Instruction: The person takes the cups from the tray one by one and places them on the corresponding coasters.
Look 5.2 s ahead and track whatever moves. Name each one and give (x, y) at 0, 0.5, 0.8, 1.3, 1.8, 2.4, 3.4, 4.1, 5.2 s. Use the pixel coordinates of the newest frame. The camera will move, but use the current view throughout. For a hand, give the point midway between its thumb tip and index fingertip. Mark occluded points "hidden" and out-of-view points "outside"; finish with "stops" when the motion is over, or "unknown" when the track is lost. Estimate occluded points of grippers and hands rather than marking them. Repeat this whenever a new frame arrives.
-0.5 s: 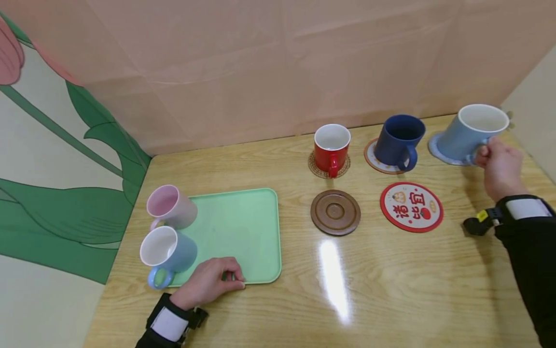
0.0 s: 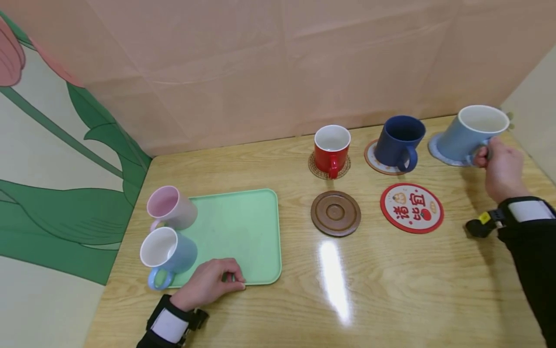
left hand: (258, 285) (258, 286) (258, 286) (258, 286) (258, 286) (258, 286) (130, 253) (146, 263) (169, 274)
right hand: (500, 143) (523, 139) (502, 139) (325, 237) (288, 281) stops

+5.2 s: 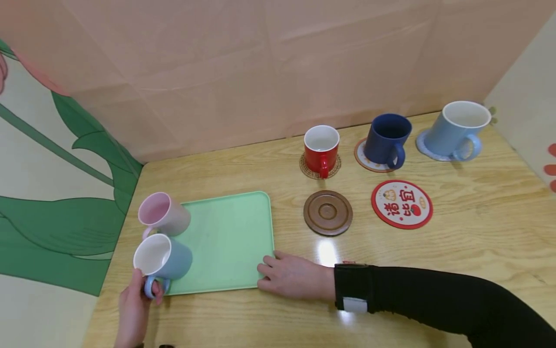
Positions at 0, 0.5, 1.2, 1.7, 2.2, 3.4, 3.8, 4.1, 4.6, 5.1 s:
short light blue mug: (162, 259) (163, 259) (163, 258) (175, 258) (201, 243) (299, 216) (318, 205) (328, 200) stops
left hand: (162, 281) (172, 285) (163, 289) (183, 289) (209, 276) (313, 252) (337, 240) (352, 233) (354, 227) (355, 228)
right hand: (282, 283) (282, 283) (282, 282) (283, 282) (284, 281) (364, 239) (383, 228) (391, 223) stops

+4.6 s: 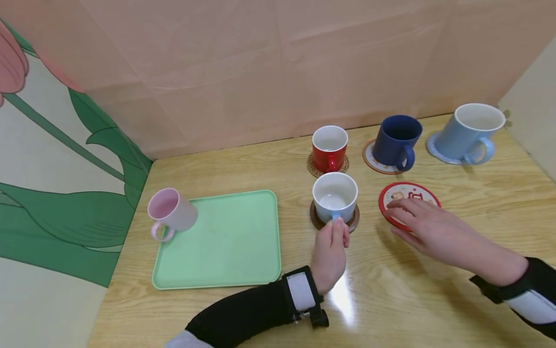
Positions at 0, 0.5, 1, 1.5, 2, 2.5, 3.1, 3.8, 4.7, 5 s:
left hand: (360, 228) (361, 229) (363, 230) (366, 229) (369, 227) (369, 227) (329, 227) (304, 240) (360, 243) (364, 242)

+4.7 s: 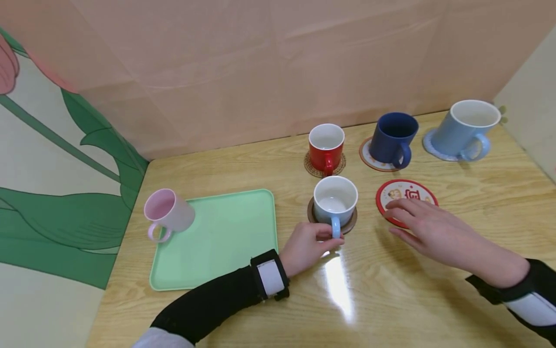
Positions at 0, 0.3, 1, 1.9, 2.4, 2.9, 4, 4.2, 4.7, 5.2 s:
pink mug: (169, 212) (169, 212) (169, 212) (169, 212) (169, 212) (173, 216) (224, 228) (233, 230) stops
left hand: (357, 242) (361, 240) (329, 237) (157, 222) (171, 224) (189, 234) (266, 234) (276, 237) (225, 256) (170, 242)
right hand: (401, 224) (401, 224) (402, 223) (403, 224) (405, 224) (405, 225) (397, 229) (390, 230) (344, 248) (278, 249)

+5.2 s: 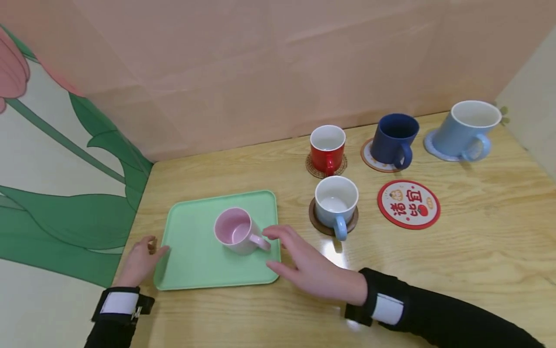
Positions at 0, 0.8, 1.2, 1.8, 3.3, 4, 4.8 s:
pink mug: (237, 231) (235, 231) (234, 232) (234, 234) (355, 241) (430, 190) (424, 187)
right hand: (279, 248) (266, 243) (264, 245) (264, 246) (400, 242) (483, 206) (452, 204)

